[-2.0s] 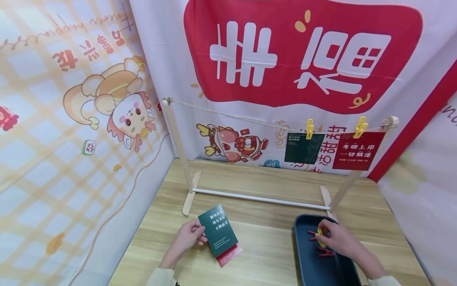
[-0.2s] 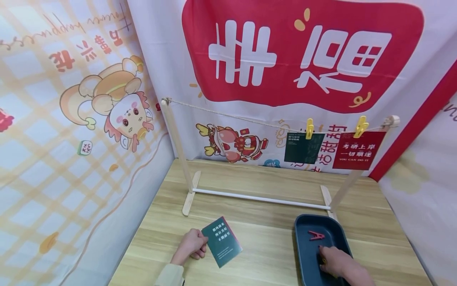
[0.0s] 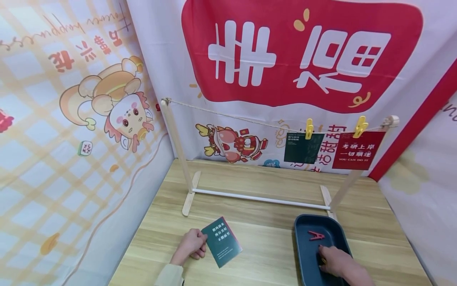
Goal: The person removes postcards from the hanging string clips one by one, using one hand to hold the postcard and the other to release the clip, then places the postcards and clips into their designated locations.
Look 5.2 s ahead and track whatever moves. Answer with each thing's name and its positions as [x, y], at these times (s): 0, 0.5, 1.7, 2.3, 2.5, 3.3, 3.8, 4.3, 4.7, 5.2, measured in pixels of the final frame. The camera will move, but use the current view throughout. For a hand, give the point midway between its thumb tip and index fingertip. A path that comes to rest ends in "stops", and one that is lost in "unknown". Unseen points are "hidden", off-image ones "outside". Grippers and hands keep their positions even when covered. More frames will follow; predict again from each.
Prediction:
green postcard with large white text: [221, 241] [223, 242] [225, 261] stops
green postcard with small white text: [303, 148] [303, 148] [303, 148] [303, 148] [303, 148] [303, 148] [303, 148] [299, 156] stops
left hand: [203, 238] [202, 233] [214, 181] [234, 166] [240, 165] [265, 157] [270, 151] [278, 155] [281, 158] [283, 160]
right hand: [315, 263] [317, 252] [325, 182] [324, 152] [320, 142] [301, 122] [303, 124] stops

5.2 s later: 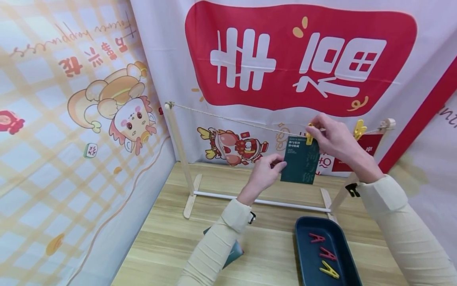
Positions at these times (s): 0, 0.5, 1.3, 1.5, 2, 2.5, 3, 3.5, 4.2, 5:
green postcard with small white text: [301, 160] [301, 161] [301, 162] [300, 162] [298, 162] [291, 165] [278, 175] [264, 182] [252, 188] [235, 207]
yellow clip: [310, 136] [311, 134] [312, 127] [311, 127] [316, 125] [320, 145] [323, 173] [320, 192] [316, 221] [312, 247]
left hand: [283, 162] [283, 162] [282, 164] [281, 165] [280, 168] [273, 172] [260, 181] [247, 189] [237, 196] [220, 215]
right hand: [303, 129] [304, 128] [308, 120] [308, 120] [311, 123] [315, 145] [317, 172] [313, 191] [307, 218] [302, 248]

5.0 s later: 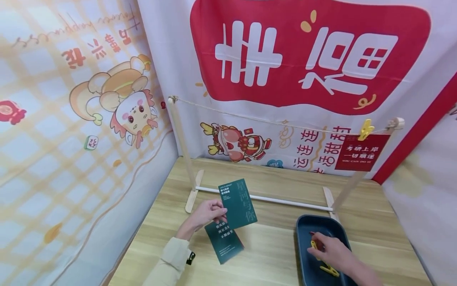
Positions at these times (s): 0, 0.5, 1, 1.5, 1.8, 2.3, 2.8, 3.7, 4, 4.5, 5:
green postcard with small white text: [238, 204] [234, 217] [230, 228] [224, 231] [224, 234] [225, 234] [224, 235] [226, 246] stops
yellow clip: [314, 245] [316, 256] [319, 265] [322, 267] [323, 268] [326, 272] [328, 277] stops
left hand: [222, 211] [216, 225] [213, 234] [211, 240] [211, 243] [211, 246] [210, 246] [223, 218] [228, 208] [237, 197] [244, 187]
right hand: [304, 247] [306, 255] [309, 268] [313, 272] [314, 273] [314, 270] [312, 262] [325, 213] [333, 204] [353, 181] [370, 144]

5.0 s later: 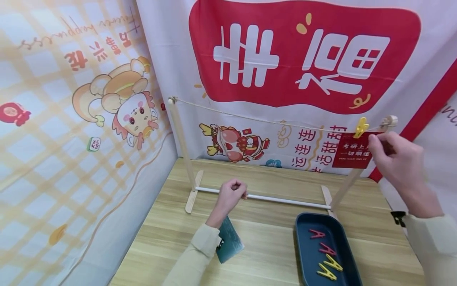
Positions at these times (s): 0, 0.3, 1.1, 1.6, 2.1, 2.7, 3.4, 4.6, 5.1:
red postcard: [353, 150] [353, 150] [353, 150] [353, 150] [353, 150] [357, 159] [356, 160] [349, 161] [331, 165]
yellow clip: [361, 128] [361, 128] [360, 128] [360, 130] [360, 130] [362, 130] [360, 130] [362, 114] [354, 136]
left hand: [243, 186] [252, 181] [282, 171] [298, 169] [315, 169] [330, 171] [331, 174] [324, 178] [312, 182]
right hand: [365, 142] [364, 128] [353, 121] [356, 120] [357, 118] [357, 117] [352, 119] [357, 108] [347, 131]

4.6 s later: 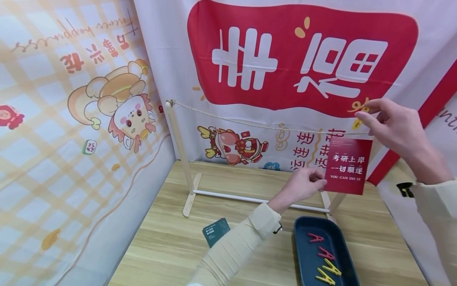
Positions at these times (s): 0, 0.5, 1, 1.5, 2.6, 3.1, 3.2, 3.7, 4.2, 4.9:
red postcard: [348, 166] [330, 170] [323, 176] [307, 178] [258, 189] [240, 200] [235, 205] [224, 220] [219, 236] [222, 240]
yellow clip: [361, 118] [352, 139] [346, 159] [344, 179] [320, 241] [316, 267] [316, 270] [319, 276] hidden hidden
left hand: [323, 181] [311, 186] [305, 192] [290, 194] [246, 202] [227, 215] [223, 219] [211, 234] [208, 251] [211, 256]
right hand: [356, 112] [346, 135] [339, 159] [336, 180] [308, 238] [304, 269] [303, 272] [308, 280] [307, 280] [305, 275]

